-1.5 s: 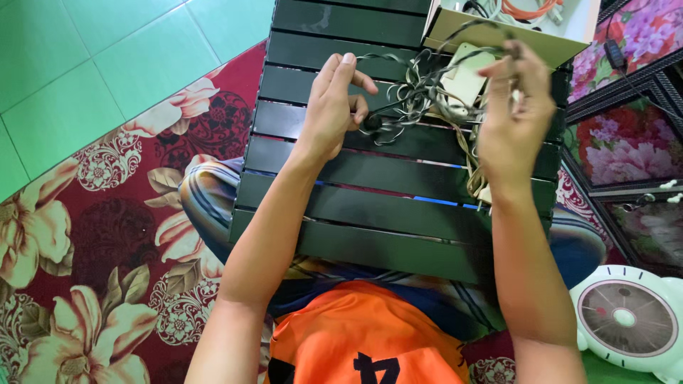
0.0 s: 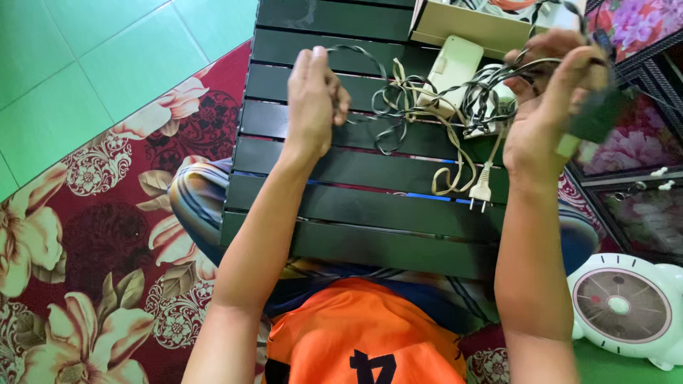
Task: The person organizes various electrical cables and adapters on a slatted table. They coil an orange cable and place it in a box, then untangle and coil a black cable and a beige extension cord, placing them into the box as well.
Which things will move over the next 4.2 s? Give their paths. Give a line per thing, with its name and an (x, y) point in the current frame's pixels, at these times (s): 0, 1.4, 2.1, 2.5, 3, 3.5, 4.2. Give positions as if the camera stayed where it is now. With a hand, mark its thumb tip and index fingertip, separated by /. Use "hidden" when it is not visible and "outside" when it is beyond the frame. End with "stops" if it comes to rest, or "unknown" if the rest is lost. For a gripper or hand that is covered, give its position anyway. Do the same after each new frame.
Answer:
black twisted cable with plug and cream socket: (459, 94) (460, 78) (462, 94) (446, 84) (440, 79) (440, 82) (423, 107)
left hand: (316, 46)/(323, 72) (391, 41)/(388, 33) (441, 109)/(451, 92) (433, 83)/(422, 57) (437, 104)/(440, 80) (424, 103)/(421, 90) (404, 128)/(411, 108)
right hand: (580, 57)/(556, 46) (544, 66)/(529, 56) (481, 76)/(479, 75) (425, 124)/(435, 109) (452, 95)/(445, 61) (444, 98)/(456, 93) (441, 105)/(502, 97)

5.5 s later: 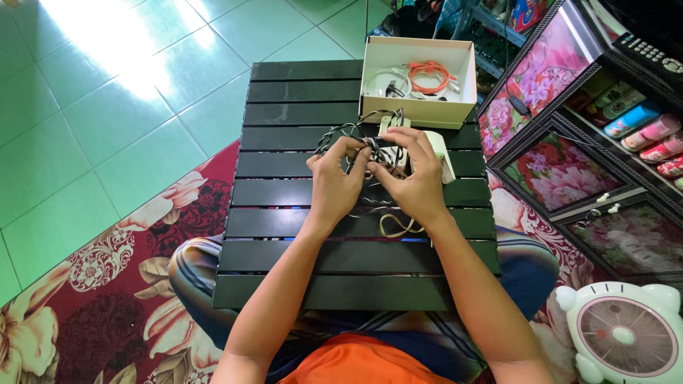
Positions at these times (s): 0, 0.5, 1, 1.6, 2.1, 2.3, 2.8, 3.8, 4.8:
black twisted cable with plug and cream socket: (369, 144) (379, 149) (373, 141) (378, 139) (395, 145) (398, 151) (385, 161) (409, 164) (421, 146)
left hand: (367, 152)/(364, 150) (368, 154)/(366, 149) (370, 155)/(362, 152) (371, 155)/(372, 148) (377, 161)/(380, 155) (366, 160)/(368, 152) (248, 129)/(241, 109) (298, 186)/(306, 178) (409, 206)/(418, 107)
right hand: (371, 166)/(387, 137) (399, 147)/(410, 144) (381, 153)/(392, 147) (384, 152)/(385, 152) (418, 142)/(424, 137) (430, 136)/(432, 134) (456, 128)/(451, 137) (475, 133)/(466, 136) (396, 161)/(428, 129)

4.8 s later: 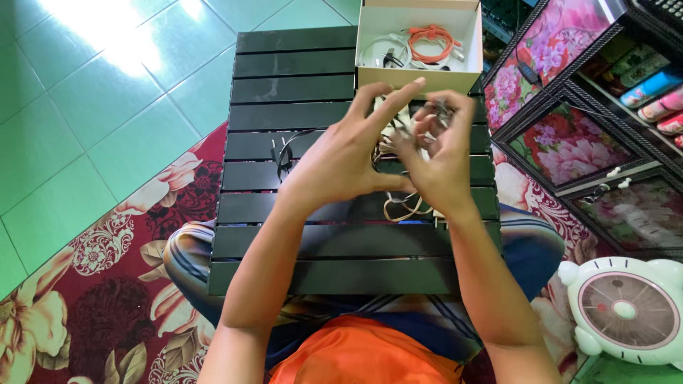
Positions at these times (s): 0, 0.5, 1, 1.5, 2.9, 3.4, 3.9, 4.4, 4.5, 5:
black twisted cable with plug and cream socket: (422, 119) (342, 117) (335, 126) (343, 122) (312, 170) (325, 158) (344, 164) (356, 164) (353, 164) (332, 152)
left hand: (408, 188)/(416, 75) (337, 92)/(316, 85) (299, 80)/(291, 74) (294, 129)/(280, 100) (298, 129)/(280, 110) (290, 145)/(280, 145) (260, 131)/(257, 131) (285, 145)/(257, 133) (282, 142)/(261, 131) (218, 61)/(199, 49)
right hand: (394, 138)/(430, 99) (451, 98)/(443, 107) (419, 131)/(411, 142) (495, 88)/(485, 107) (329, 143)/(325, 134) (367, 105)/(368, 99) (385, 96)/(366, 101) (382, 98)/(369, 115) (377, 103)/(366, 122) (279, 197)/(273, 185)

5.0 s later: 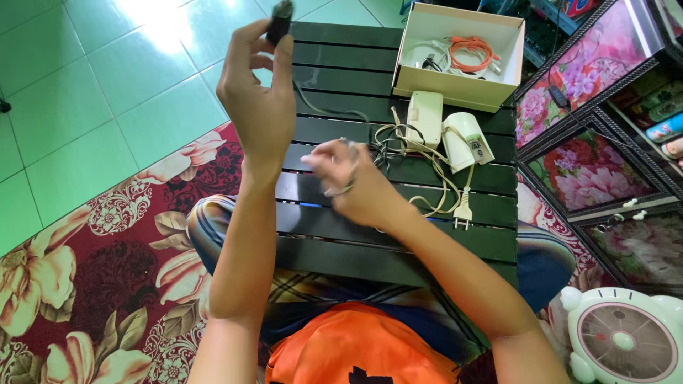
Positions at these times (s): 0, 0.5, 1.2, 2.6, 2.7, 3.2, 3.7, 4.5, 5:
black twisted cable with plug and cream socket: (379, 144) (350, 163) (393, 145) (338, 142) (338, 139) (333, 132) (329, 135) (376, 153) (358, 141)
left hand: (286, 42)/(269, 29) (316, 80)/(304, 59) (395, 169)/(387, 105) (254, 111)/(263, 118) (252, 98)/(265, 106) (231, 60)/(262, 63) (243, 91)/(263, 86) (357, 180)/(364, 119) (345, 150)/(341, 135)
right hand: (324, 179)/(316, 168) (363, 188)/(363, 176) (456, 93)/(459, 79) (527, 203)/(522, 197) (452, 218)/(448, 216) (307, 214)/(328, 225) (303, 203)/(321, 183) (408, 140)/(418, 133) (421, 137)/(432, 145)

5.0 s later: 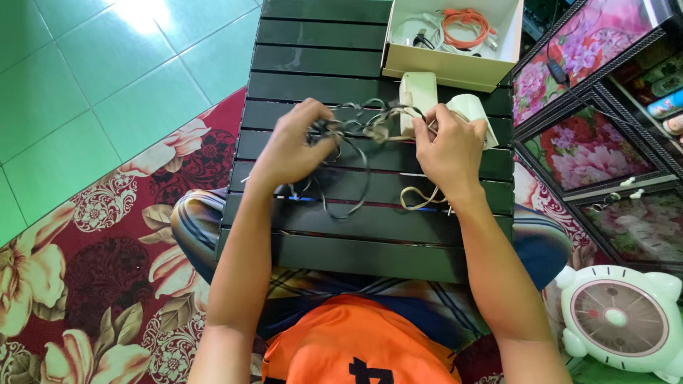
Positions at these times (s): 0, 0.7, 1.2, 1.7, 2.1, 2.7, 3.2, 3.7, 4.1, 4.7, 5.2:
black twisted cable with plug and cream socket: (347, 128) (232, 115) (266, 155) (342, 163) (306, 162) (323, 125) (299, 149) (315, 151) (309, 147) (318, 149) (335, 159)
beige extension cord with white socket: (459, 128) (459, 128) (459, 128) (459, 128) (459, 128) (422, 129) (417, 135) (421, 140) (422, 128) (422, 139) (423, 144)
left hand: (333, 140)/(328, 123) (170, 101)/(181, 105) (214, 100)/(266, 110) (359, 174)/(343, 146) (398, 156)/(388, 153) (312, 104)/(313, 101) (296, 79)/(297, 82) (254, 81)/(266, 82) (244, 80)/(243, 73) (270, 85)/(282, 75) (314, 104)/(340, 100)
right hand: (414, 121)/(427, 129) (457, 102)/(464, 111) (463, 97)/(472, 111) (456, 101)/(462, 122) (454, 104)/(457, 124) (500, 92)/(497, 120) (462, 106)/(469, 124) (426, 144)/(442, 142) (466, 108)/(473, 134) (428, 137)/(436, 154) (432, 119)/(436, 117)

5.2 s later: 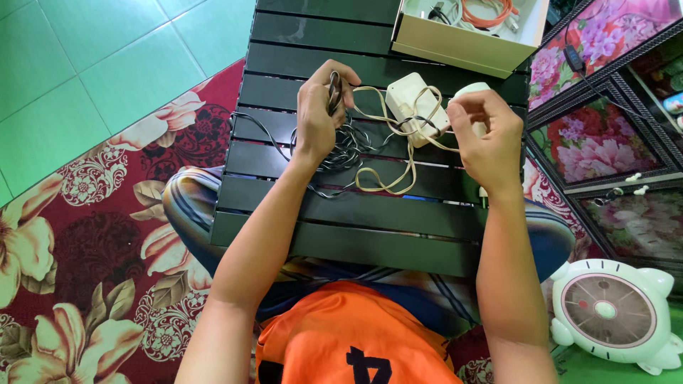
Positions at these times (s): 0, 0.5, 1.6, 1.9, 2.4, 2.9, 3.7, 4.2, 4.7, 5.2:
black twisted cable with plug and cream socket: (344, 144) (330, 141) (325, 140) (335, 150) (349, 149) (331, 127) (367, 130) (381, 128) (387, 129) (395, 119)
beige extension cord with white socket: (438, 133) (468, 126) (468, 126) (468, 126) (459, 124) (442, 122) (424, 129) (432, 124) (444, 125) (452, 108)
left hand: (325, 84)/(352, 81) (317, 71)/(336, 80) (248, 51)/(261, 32) (326, 79)/(335, 56) (367, 82)/(351, 59) (406, 127)/(408, 107) (392, 116)/(389, 106) (413, 171)/(407, 98) (411, 151)/(390, 101) (414, 133)/(384, 94)
right hand: (450, 107)/(453, 105) (324, 161)/(334, 85) (341, 139)/(348, 83) (332, 171)/(357, 88) (437, 157)/(457, 145) (445, 117)/(450, 107) (447, 107)/(448, 103) (455, 104)/(454, 107) (455, 108)/(475, 114) (399, 152)/(450, 104)

